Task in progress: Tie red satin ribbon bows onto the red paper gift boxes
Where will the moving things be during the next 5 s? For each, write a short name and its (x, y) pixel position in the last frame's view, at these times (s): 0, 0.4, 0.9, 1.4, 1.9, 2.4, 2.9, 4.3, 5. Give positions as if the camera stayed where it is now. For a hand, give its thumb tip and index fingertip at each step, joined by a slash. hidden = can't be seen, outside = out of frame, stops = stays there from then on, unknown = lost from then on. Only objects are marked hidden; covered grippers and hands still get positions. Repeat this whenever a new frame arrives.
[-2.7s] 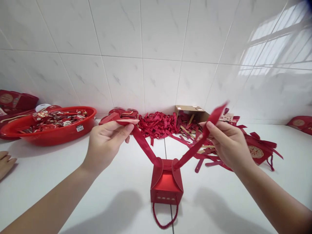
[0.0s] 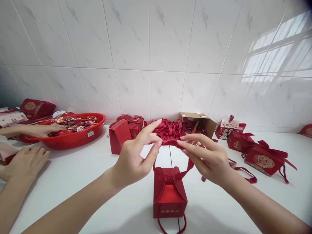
red gift box with rope handle: (169, 194) (169, 193) (169, 192) (169, 191) (171, 187) (172, 187) (173, 187) (172, 190) (172, 191)
red satin ribbon: (170, 142) (168, 176) (168, 180) (168, 180) (170, 178) (171, 179) (173, 176) (171, 175) (167, 172)
left hand: (160, 144)/(159, 122) (113, 169)/(122, 164) (158, 180)/(154, 181) (162, 181)/(156, 178) (164, 178)/(152, 176) (163, 180)/(153, 174) (168, 179)/(165, 175) (161, 179)/(156, 182) (164, 170)/(158, 169)
right hand: (188, 149)/(176, 145) (229, 169)/(230, 175) (183, 184)/(177, 165) (172, 189)/(169, 171) (182, 178)/(179, 163) (187, 167)/(186, 181) (192, 167)/(198, 178) (174, 173)/(172, 181) (170, 171)/(168, 174)

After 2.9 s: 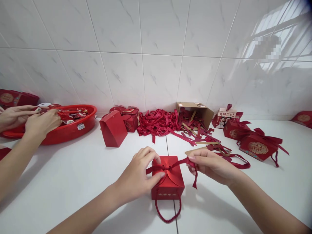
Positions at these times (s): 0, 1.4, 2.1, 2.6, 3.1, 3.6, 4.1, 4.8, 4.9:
red satin ribbon: (168, 168) (166, 167) (162, 164) (163, 161) (163, 161) (164, 162) (163, 164) (164, 166) (164, 163)
left hand: (163, 171)/(159, 167) (156, 171)/(151, 174) (159, 161)/(153, 161) (163, 158)/(166, 161) (159, 139)/(153, 147) (159, 165)/(156, 166) (162, 168)/(161, 170) (161, 164)/(162, 165) (159, 161)/(158, 161)
right hand: (189, 158)/(194, 169) (169, 166)/(167, 173) (165, 163)/(163, 166) (165, 169)/(162, 174) (162, 160)/(169, 176) (165, 159)/(174, 158) (165, 169)/(162, 163) (164, 168)/(163, 179) (165, 165)/(163, 176)

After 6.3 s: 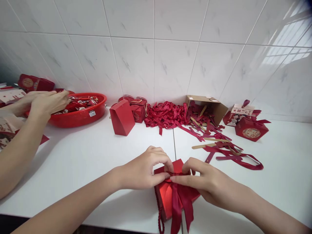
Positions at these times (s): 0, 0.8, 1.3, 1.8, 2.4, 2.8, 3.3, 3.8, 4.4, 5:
red satin ribbon: (178, 187) (176, 182) (176, 183) (176, 182) (180, 182) (182, 182) (181, 179) (181, 176) (178, 179) (178, 179)
left hand: (167, 174)/(172, 179) (168, 189)/(169, 174) (157, 169)/(164, 186) (159, 168)/(163, 182) (180, 177)/(169, 176) (182, 178)/(165, 175) (181, 178)/(164, 175) (180, 173)/(171, 178) (179, 177)/(161, 179) (179, 174)/(174, 179)
right hand: (186, 181)/(169, 180) (179, 192)/(174, 191) (181, 194)/(171, 190) (182, 193)/(171, 192) (184, 190)/(172, 194) (192, 177)/(188, 185) (196, 169)/(202, 174) (197, 171)/(193, 165) (201, 168)/(204, 173) (192, 178)/(195, 177)

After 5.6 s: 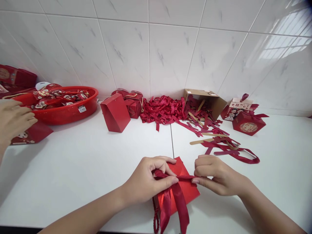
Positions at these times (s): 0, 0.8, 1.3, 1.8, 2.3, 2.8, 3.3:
red gift box with rope handle: (176, 190) (173, 189) (167, 189) (167, 188) (171, 186) (244, 131) (252, 129)
red satin ribbon: (176, 182) (174, 178) (168, 178) (168, 179) (173, 178) (248, 117) (253, 117)
left hand: (176, 178)/(168, 185) (167, 169)/(162, 176) (161, 162)/(156, 173) (155, 162)/(152, 172) (147, 141)/(153, 139) (150, 146)/(150, 141) (146, 139)/(149, 143)
right hand: (194, 180)/(202, 187) (192, 163)/(185, 158) (171, 177)/(173, 180) (172, 177)/(174, 181) (175, 172)/(178, 176) (252, 118)/(253, 120) (265, 127)/(266, 127)

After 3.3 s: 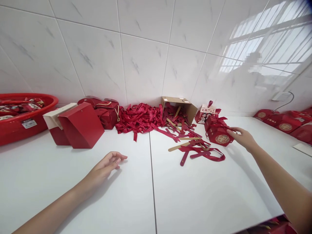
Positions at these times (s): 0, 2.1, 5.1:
red gift box with rope handle: (219, 132) (210, 117) (210, 117)
red satin ribbon: (218, 122) (209, 107) (209, 107)
plain red tapered gift box: (82, 127) (98, 131) hidden
left hand: (120, 156)/(123, 159) (87, 106)/(74, 90) unknown
right hand: (227, 130)/(228, 130) (154, 106)/(168, 83) (170, 125)/(171, 124)

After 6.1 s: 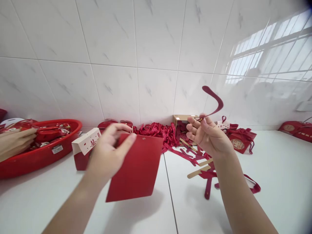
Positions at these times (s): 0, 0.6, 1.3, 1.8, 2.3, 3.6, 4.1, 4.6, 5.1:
plain red tapered gift box: (136, 167) (128, 172) stops
red handle strap: (218, 104) (194, 169) (176, 218) (176, 223) (175, 222) outside (151, 229) outside (143, 229)
left hand: (140, 137)/(136, 135) (156, 161)/(160, 163) (168, 184)/(174, 185) (167, 183)/(170, 194) (167, 189)/(170, 199) (156, 192)/(163, 198) (153, 181)/(164, 189) (151, 180)/(161, 193) (153, 183)/(162, 197)
right hand: (199, 121)/(199, 118) (177, 167)/(179, 164) (177, 190)/(167, 204) (173, 194)/(167, 203) (172, 191)/(171, 189) (171, 190)/(167, 196) (172, 187)/(169, 193) (171, 195)/(165, 200) (176, 188)/(159, 204)

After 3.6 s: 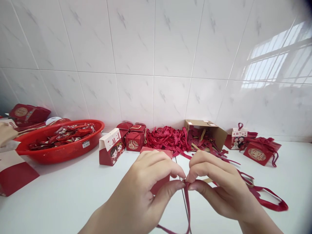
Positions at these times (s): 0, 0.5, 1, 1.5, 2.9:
plain red tapered gift box: (157, 169) (157, 169) (157, 169) (157, 169) (176, 164)
red handle strap: (188, 218) (179, 208) (173, 216) (173, 206) (159, 199)
left hand: (179, 181)/(186, 186) (177, 172)/(188, 179) (176, 170)/(186, 181) (178, 173)/(187, 184) (172, 156)/(163, 137)
right hand: (192, 182)/(189, 185) (193, 180)/(192, 182) (193, 185)/(190, 186) (197, 181)/(187, 187) (181, 165)/(182, 165)

